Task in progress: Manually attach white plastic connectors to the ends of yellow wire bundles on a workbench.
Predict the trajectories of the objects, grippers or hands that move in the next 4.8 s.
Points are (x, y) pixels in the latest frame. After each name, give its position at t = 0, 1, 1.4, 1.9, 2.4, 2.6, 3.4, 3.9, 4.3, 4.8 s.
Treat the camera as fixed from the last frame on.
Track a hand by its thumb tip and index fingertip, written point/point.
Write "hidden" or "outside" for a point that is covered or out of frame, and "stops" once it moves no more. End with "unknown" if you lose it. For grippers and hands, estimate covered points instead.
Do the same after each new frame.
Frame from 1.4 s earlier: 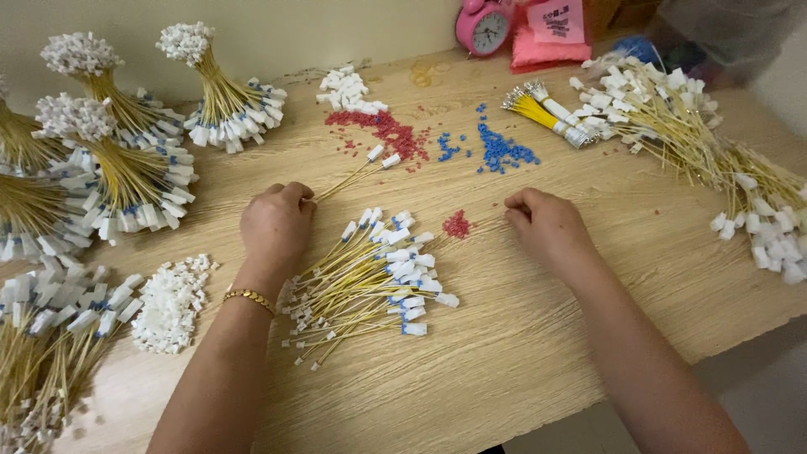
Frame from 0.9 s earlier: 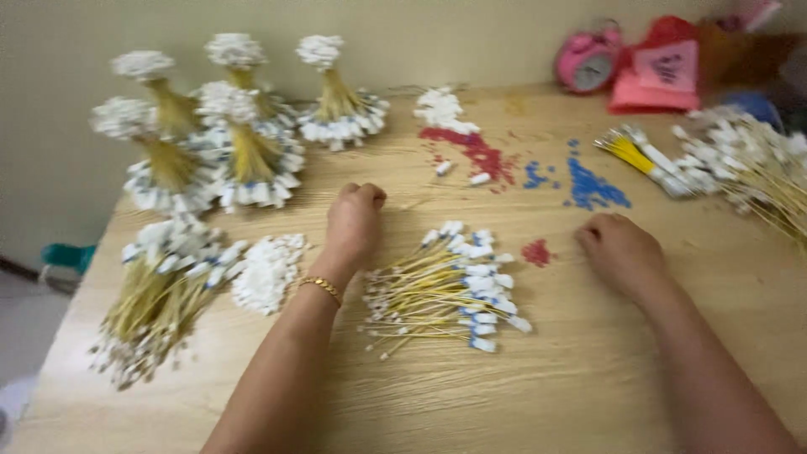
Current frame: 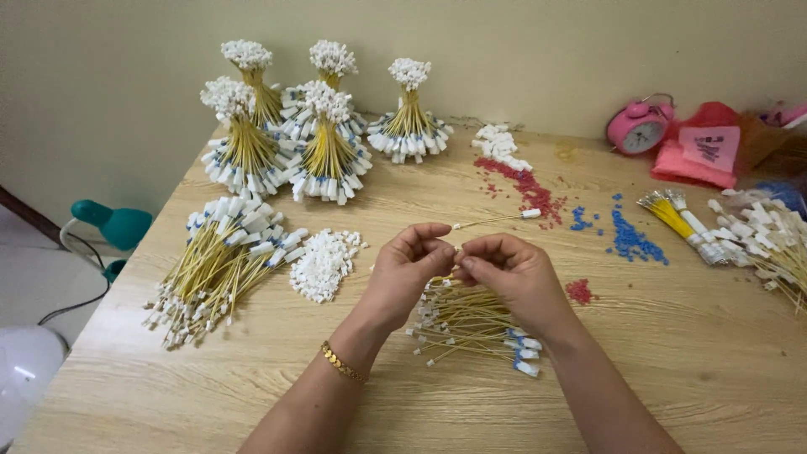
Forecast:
yellow wire with white connectors: (459, 259) (504, 269) (506, 269) (495, 262) hidden hidden hidden hidden hidden hidden
yellow wire with white connectors: (494, 219) (494, 219) (494, 219) (494, 219) (494, 219) (498, 217) (476, 240) (486, 260) (493, 269) (502, 273)
left hand: (445, 248)/(446, 231) (454, 256)/(453, 232) (455, 261)/(454, 232) (437, 279)/(440, 267) (467, 230)/(461, 210) (467, 223)/(459, 216) (446, 244)/(449, 237) (451, 252)/(447, 232) (462, 266)/(458, 241) (460, 265)/(455, 235)
right hand: (472, 262)/(464, 254) (466, 263)/(468, 254) (473, 264)/(466, 260) (551, 254)/(546, 243) (633, 287)/(634, 285) (628, 285)/(634, 288) (514, 247)/(504, 240) (471, 260)/(468, 249) (472, 275)/(470, 266) (471, 270)/(469, 264)

